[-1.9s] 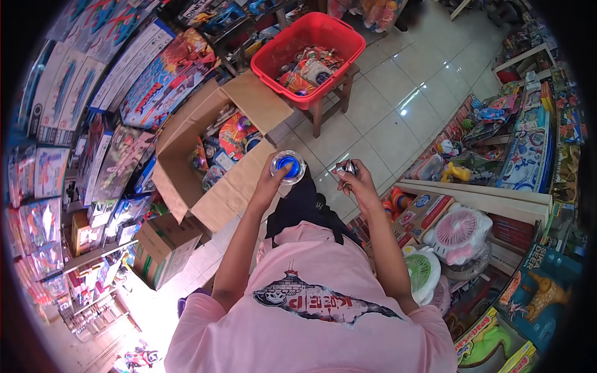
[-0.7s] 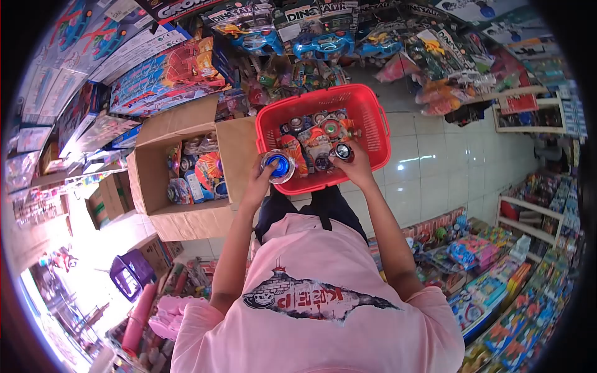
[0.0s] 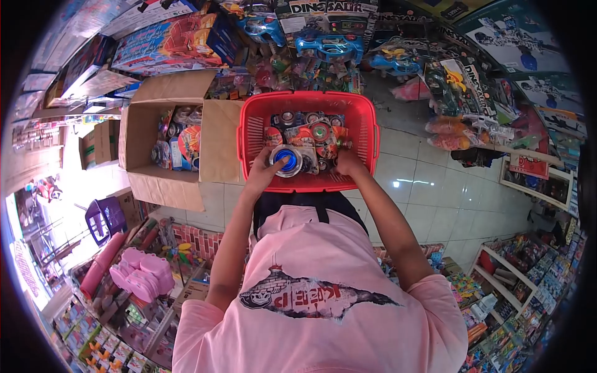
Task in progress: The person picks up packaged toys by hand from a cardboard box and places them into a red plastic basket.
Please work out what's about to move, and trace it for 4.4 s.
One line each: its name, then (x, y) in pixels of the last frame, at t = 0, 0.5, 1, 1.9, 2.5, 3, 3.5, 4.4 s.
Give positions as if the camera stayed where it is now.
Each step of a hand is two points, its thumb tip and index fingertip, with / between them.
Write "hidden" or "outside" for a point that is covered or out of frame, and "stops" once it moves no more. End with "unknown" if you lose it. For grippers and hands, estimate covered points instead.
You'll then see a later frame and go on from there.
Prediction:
blue yo-yo in clear round pack: (285, 160) (327, 157) (332, 164) stops
purple yo-yo on orange sunburst card: (190, 142) (190, 142) (190, 142) (190, 142) (190, 142) (190, 142) (185, 146) (153, 158)
left hand: (287, 160)/(282, 150) (326, 155)/(319, 150) (320, 164)/(315, 163) (246, 239)/(250, 242) (220, 243)/(225, 243) (174, 228)/(178, 224) (168, 154)/(165, 151) (136, 165)/(136, 160)
right hand: (338, 163)/(340, 156) (335, 151)/(335, 151) (341, 157)/(342, 155) (345, 178)/(344, 179) (276, 190)/(279, 189) (194, 195)/(198, 195) (175, 139)/(171, 132) (141, 142)/(143, 143)

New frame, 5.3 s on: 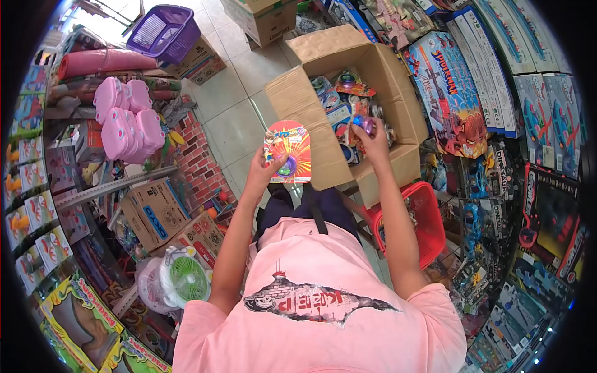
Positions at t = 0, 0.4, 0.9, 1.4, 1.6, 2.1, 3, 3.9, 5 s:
purple yo-yo on orange sunburst card: (287, 152) (290, 170) (355, 198) (380, 226) (378, 229) (401, 229) stops
pink-blue yo-yo on orange sunburst card: (362, 127) (340, 184) (404, 221) (399, 233) (394, 228) hidden hidden (393, 226) (393, 226)
left hand: (286, 156)/(279, 145) (289, 187)/(283, 165) (359, 218)/(356, 198) (389, 244)/(385, 228) (389, 246)/(385, 231) (408, 246)/(405, 228) (401, 247)/(403, 235) (278, 248)/(277, 251) (250, 166)/(251, 166)
right hand: (353, 129)/(364, 121) (332, 197)/(346, 181) (395, 235)/(409, 225) (395, 245)/(405, 235) (390, 240)/(398, 230) (414, 245)/(414, 235) (414, 251)/(415, 248) (359, 261)/(359, 262) (345, 171)/(339, 172)

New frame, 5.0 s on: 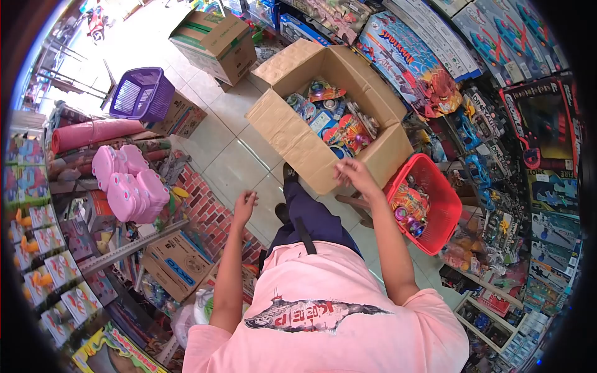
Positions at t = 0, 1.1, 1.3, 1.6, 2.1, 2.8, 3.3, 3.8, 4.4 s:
green yo-yo on light blue card: (301, 107) (303, 109) (301, 112) (301, 110) (318, 76) (269, 60) (265, 62) (283, 51) (311, 103)
yellow yo-yo on orange-green card: hidden hidden hidden hidden hidden hidden (296, 108) (331, 90) (333, 152)
left hand: (254, 193)/(255, 193) (297, 108)/(293, 107) (294, 121)/(290, 115) (297, 120)/(292, 113) (306, 85)/(321, 59) (263, 59)/(262, 57) (260, 61)/(258, 59) (281, 49)/(285, 45) (306, 103)/(315, 96)
right hand: (339, 167)/(334, 170) (309, 118)/(319, 118) (310, 118)/(320, 112) (312, 114)/(318, 112) (337, 73)/(339, 71) (298, 106)/(307, 106) (303, 112)/(308, 108) (335, 92)/(338, 97) (352, 164)/(341, 151)

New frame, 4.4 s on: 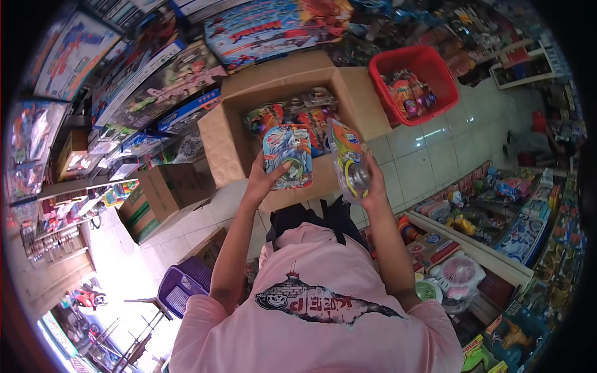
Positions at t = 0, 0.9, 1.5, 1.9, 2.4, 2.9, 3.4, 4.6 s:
green yo-yo on light blue card: (287, 156) (382, 169) (374, 110) (355, 102) (366, 116) (383, 116) (406, 84) (412, 71)
yellow yo-yo on orange-green card: (349, 160) (446, 191) (452, 105) (421, 61) (393, 73) (388, 81) hidden (389, 78)
left hand: (290, 164)/(281, 147) (410, 180)/(398, 163) (397, 104)/(381, 98) (378, 89)/(359, 85) (395, 99)/(376, 101) (415, 99)/(397, 102) (433, 75)/(417, 71) (413, 71)/(407, 69)
right hand: (370, 151)/(350, 150) (454, 198)/(449, 189) (455, 120)/(455, 111) (433, 79)/(431, 66) (402, 78)/(392, 75) (397, 84)/(385, 76) (440, 82)/(426, 76) (437, 57)/(434, 51)

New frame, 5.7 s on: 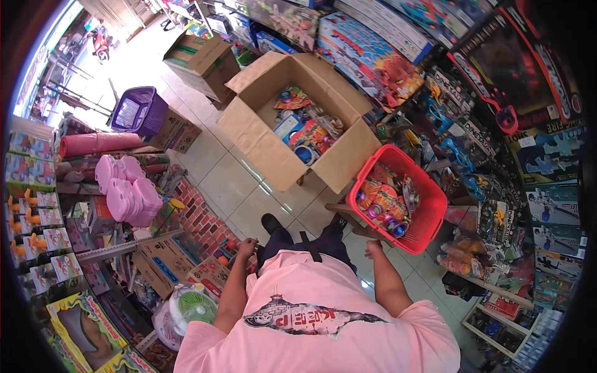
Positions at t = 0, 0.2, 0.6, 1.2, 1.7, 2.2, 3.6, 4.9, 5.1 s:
lilac yo-yo on large blue card: (290, 128) (290, 128) (290, 128) (290, 128) (290, 128) (290, 126) (258, 63) (237, 115) (224, 132)
silver yo-yo on small dark blue card: (305, 154) (305, 154) (305, 154) (305, 154) (305, 154) (305, 154) (305, 154) (288, 128) (268, 135)
left hand: (256, 238)/(258, 242) (244, 238)/(246, 242) (227, 243)/(229, 246) (209, 181)/(209, 186) (232, 71)/(234, 72) (281, 124)/(284, 128) (249, 57)/(253, 60) (229, 115)/(235, 118) (219, 135)/(222, 136)
right hand: (367, 241)/(368, 243) (337, 227)/(339, 228) (310, 211)/(312, 212) (302, 188)/(304, 193) (312, 186)/(309, 195) (288, 128)/(292, 129) (258, 92)/(264, 95) (282, 115)/(288, 113) (260, 126)/(276, 113)

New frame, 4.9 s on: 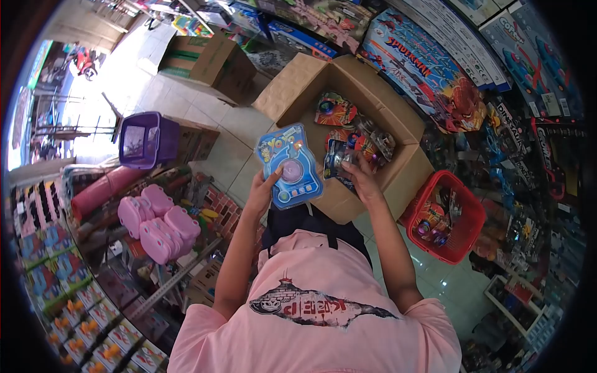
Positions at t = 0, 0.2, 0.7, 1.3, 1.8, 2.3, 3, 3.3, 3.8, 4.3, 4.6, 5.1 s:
lilac yo-yo on large blue card: (288, 166) (277, 189) (259, 256) (298, 278) (391, 279) (417, 275) (419, 255) (433, 264) (445, 274) (456, 256) (454, 232) (449, 230)
silver yo-yo on small dark blue card: (341, 160) (322, 177) (290, 240) (331, 267) (425, 264) (453, 239) (459, 231) (457, 227) (464, 227) (472, 233) (472, 233) hidden
left hand: (279, 169)/(283, 165) (273, 197)/(273, 190) (254, 267)/(256, 258) (292, 291)/(293, 280) (397, 291)/(388, 281) (424, 284)/(413, 275) (427, 265)/(415, 258) (441, 272)/(430, 267) (454, 280)/(443, 277) (464, 263)/(453, 259) (461, 243)/(446, 241) (451, 246)/(447, 243)
right hand: (344, 164)/(346, 151) (323, 186)/(335, 159) (285, 263)/(288, 230) (327, 284)/(338, 259) (432, 273)/(435, 253) (460, 246)/(463, 235) (469, 233)/(460, 224) (464, 227)/(456, 219) (468, 219)/(465, 214) (470, 238)/(462, 225) (462, 235)/(456, 221) (454, 232)/(453, 218)

